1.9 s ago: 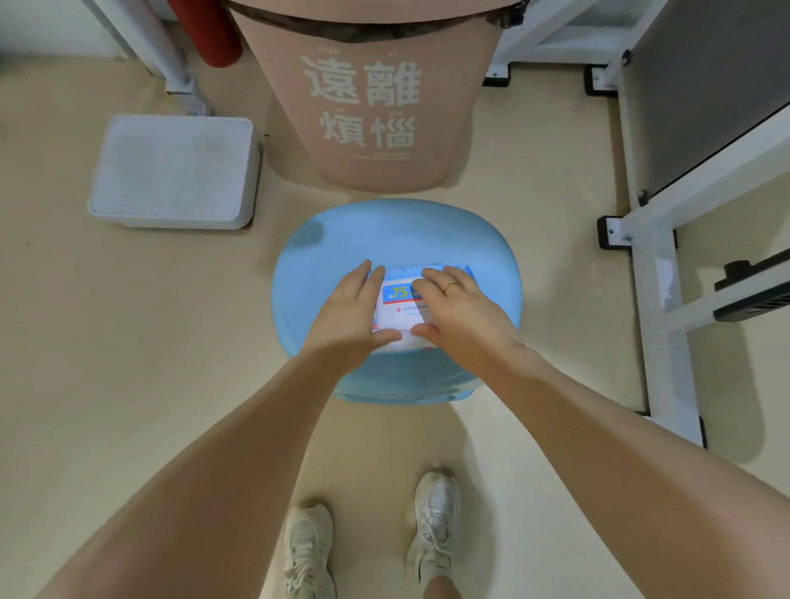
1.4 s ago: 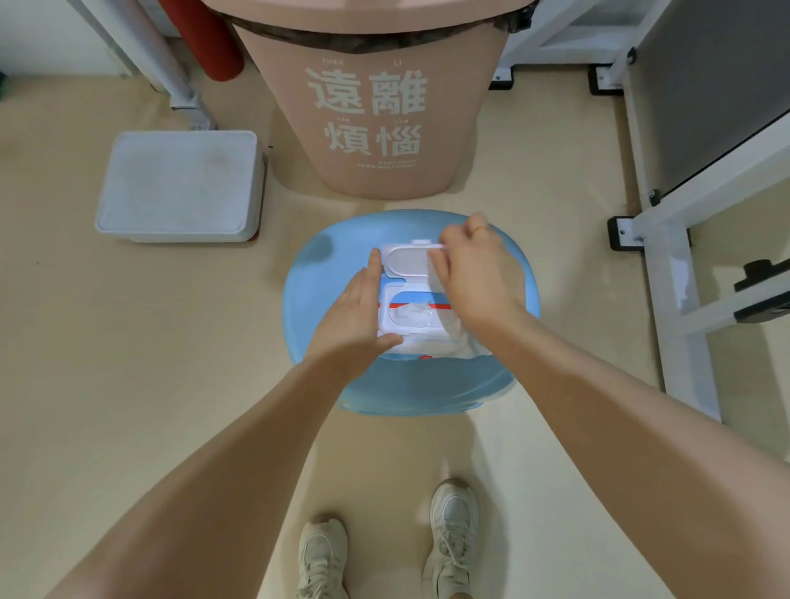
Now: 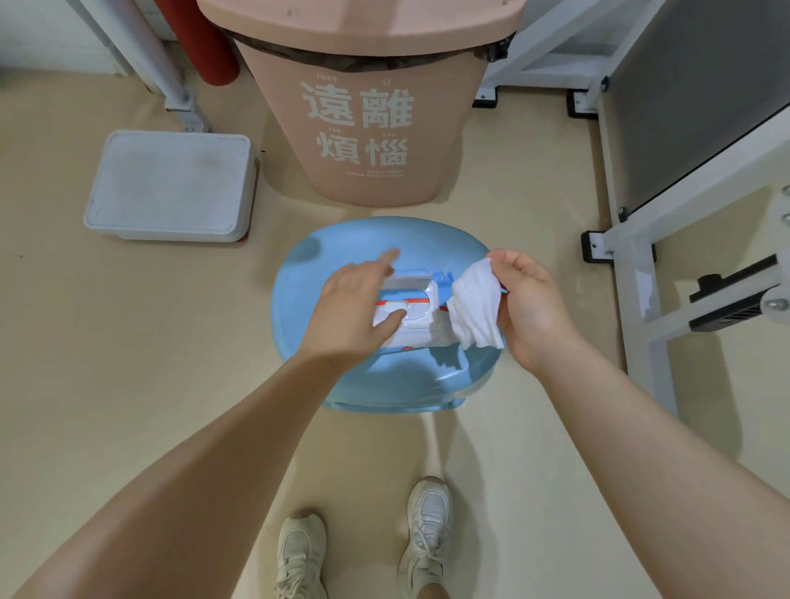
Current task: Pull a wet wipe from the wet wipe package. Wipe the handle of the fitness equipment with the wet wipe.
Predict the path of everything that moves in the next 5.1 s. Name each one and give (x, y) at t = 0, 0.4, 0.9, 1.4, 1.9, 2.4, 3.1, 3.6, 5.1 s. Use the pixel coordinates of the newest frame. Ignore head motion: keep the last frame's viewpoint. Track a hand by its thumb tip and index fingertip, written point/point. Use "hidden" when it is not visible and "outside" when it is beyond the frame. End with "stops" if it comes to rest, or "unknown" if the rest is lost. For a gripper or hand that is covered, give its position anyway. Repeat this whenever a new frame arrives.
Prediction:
left hand: (397, 307)/(390, 259) (421, 284)/(437, 298) unknown
right hand: (490, 263)/(485, 258) (506, 260)/(499, 264) unknown

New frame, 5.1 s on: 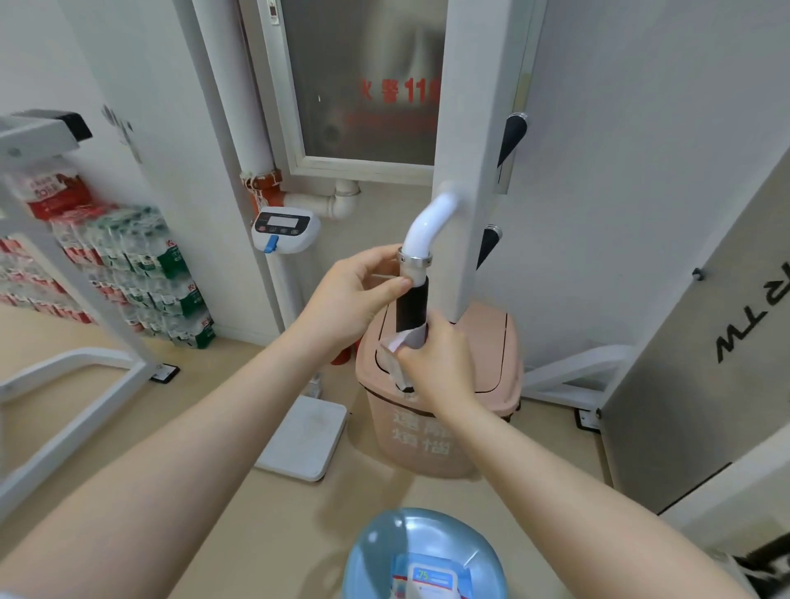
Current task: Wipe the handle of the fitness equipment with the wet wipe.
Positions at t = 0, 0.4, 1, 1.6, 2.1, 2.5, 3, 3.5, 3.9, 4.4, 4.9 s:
white wet wipe: (400, 350) (412, 358) (416, 355) (406, 357) (403, 369) (445, 340) (407, 338) (395, 379) (448, 292) (402, 315) (424, 372)
left hand: (408, 281)/(421, 251) (438, 315)/(415, 268) (395, 314)/(430, 277) (406, 313)/(422, 265) (413, 319)/(430, 265) (410, 312)/(422, 262) (401, 312)/(414, 263) (414, 314)/(422, 265) (386, 309)/(408, 280) (360, 313)/(382, 299) (368, 303)/(384, 280)
right hand: (394, 335)/(406, 325) (401, 344)/(414, 331) (416, 331)/(432, 304) (403, 326)/(427, 298) (397, 340)/(426, 335) (400, 386)/(431, 338) (419, 340)/(432, 304) (407, 378)/(422, 330) (422, 329)/(393, 295) (436, 358)/(430, 349) (458, 392)/(441, 397)

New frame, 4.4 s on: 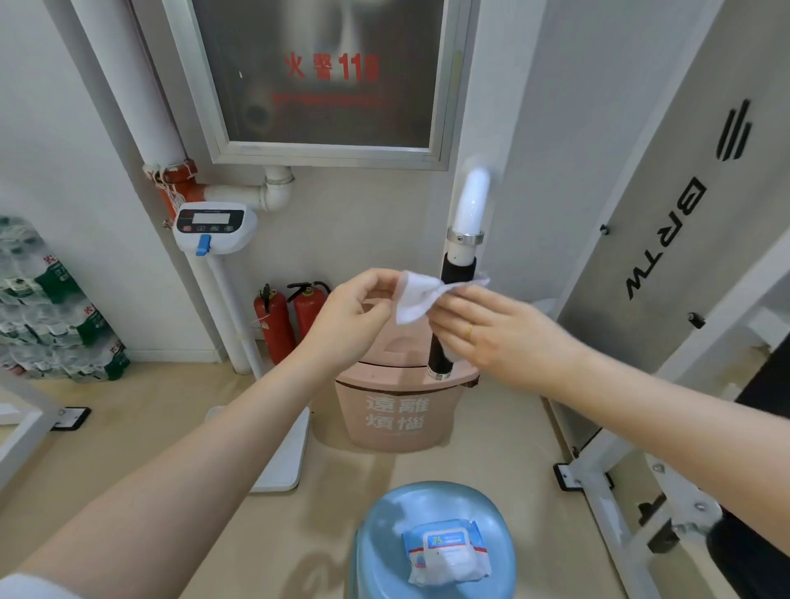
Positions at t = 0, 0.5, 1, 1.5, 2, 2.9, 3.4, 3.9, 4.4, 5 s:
white wet wipe: (423, 294) (456, 345) (465, 281) (483, 302) (475, 299) (461, 294) (442, 319) (503, 285) (496, 219) (443, 193)
left hand: (388, 298)/(412, 280) (411, 285)/(435, 258) (454, 279)/(444, 248) (452, 304)/(457, 249) (452, 304)/(458, 249) (441, 303)/(436, 246) (434, 299)/(429, 237) (560, 226)/(579, 199) (451, 249)/(470, 181) (406, 257)/(435, 174)
right hand: (471, 330)/(453, 324) (497, 357)/(474, 366) (474, 269)/(451, 258) (471, 352)/(469, 283) (458, 355)/(450, 301) (461, 297)/(453, 286) (440, 321)/(421, 312) (516, 269)/(507, 266) (486, 228)/(481, 236) (451, 220)/(415, 207)

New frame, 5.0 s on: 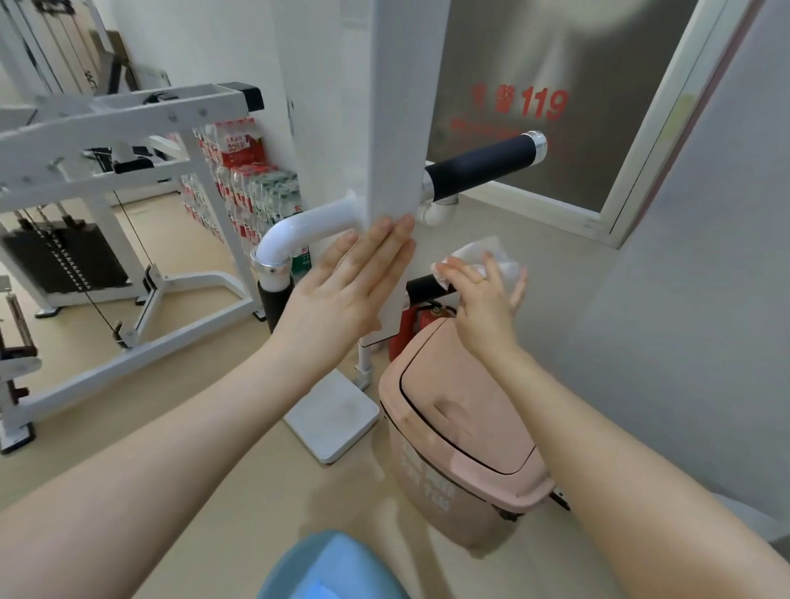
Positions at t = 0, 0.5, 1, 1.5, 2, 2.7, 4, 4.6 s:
white wet wipe: (481, 263) (435, 277) (439, 271) (474, 268) (446, 288) hidden (438, 323) (498, 195)
left hand: (357, 308)/(396, 231) (364, 296)/(401, 234) (358, 304)/(397, 229) (364, 311)/(400, 233) (374, 326)/(410, 245) (374, 314)/(415, 251) (372, 298)/(404, 255) (425, 217)/(450, 149)
right hand: (473, 298)/(439, 265) (442, 320)/(413, 284) (462, 308)/(431, 265) (474, 315)/(447, 265) (452, 314)/(428, 289) (448, 298)/(421, 291) (438, 323)/(430, 320) (508, 225)/(474, 196)

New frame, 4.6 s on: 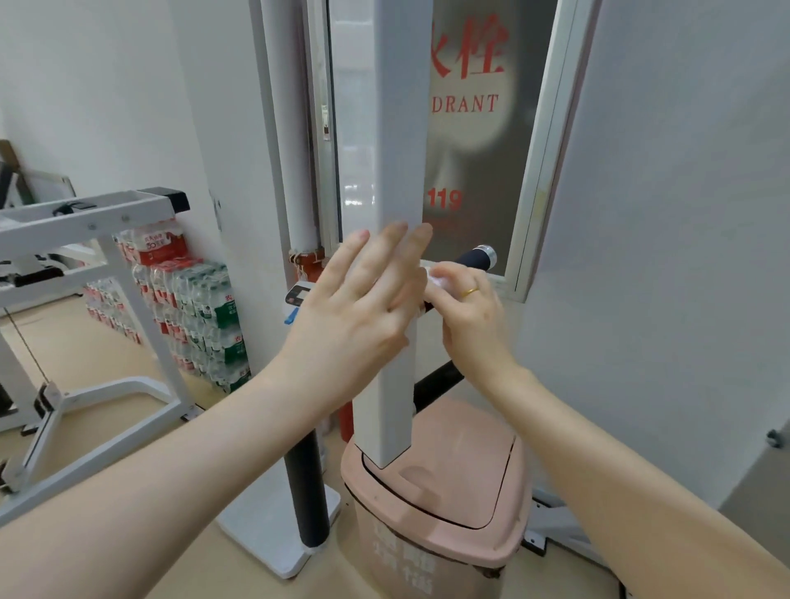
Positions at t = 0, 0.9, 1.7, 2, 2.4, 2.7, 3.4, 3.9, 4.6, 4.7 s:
white wet wipe: (436, 283) (421, 257) (423, 255) (417, 259) (476, 240) (444, 278) (440, 292) (421, 259) (447, 253) (451, 252)
left hand: (390, 309)/(402, 262) (363, 320)/(374, 246) (365, 318)/(377, 246) (365, 319)/(378, 248) (365, 310)/(380, 249) (359, 305)/(374, 248) (379, 309)/(387, 251) (370, 306)/(384, 246) (378, 306)/(391, 249) (378, 303)/(391, 247)
right hand: (447, 304)/(418, 285) (430, 301)/(385, 280) (453, 295)/(411, 261) (451, 313)/(398, 263) (477, 280)/(469, 236) (450, 278)/(449, 259) (438, 282)/(437, 291) (439, 260)/(414, 260) (431, 265)/(402, 268) (430, 264)/(398, 268)

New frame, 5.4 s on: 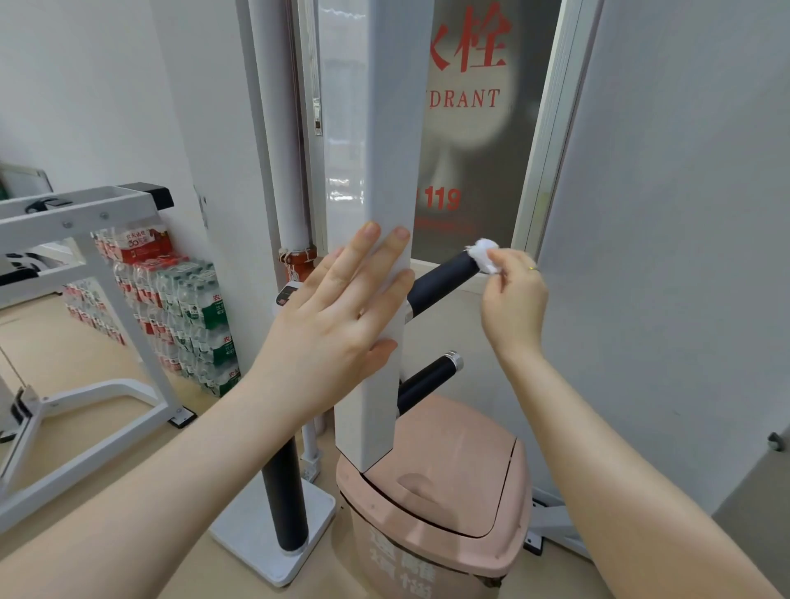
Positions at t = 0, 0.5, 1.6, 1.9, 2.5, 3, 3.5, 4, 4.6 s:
white wet wipe: (484, 254) (407, 350) (462, 259) (463, 259) (442, 318) (446, 369) (426, 441) outside hidden
left hand: (382, 324)/(394, 272) (383, 321)/(393, 273) (376, 318)/(390, 273) (377, 323)/(391, 277) (365, 361)/(385, 308) (371, 429)/(385, 389) (364, 485)/(367, 433) outside unknown
right hand: (504, 279)/(484, 253) (403, 358)/(399, 332) (466, 264)/(453, 258) (466, 270)/(451, 264) (435, 314)/(434, 290) (462, 385)/(448, 383) (451, 452)/(427, 454) outside unknown

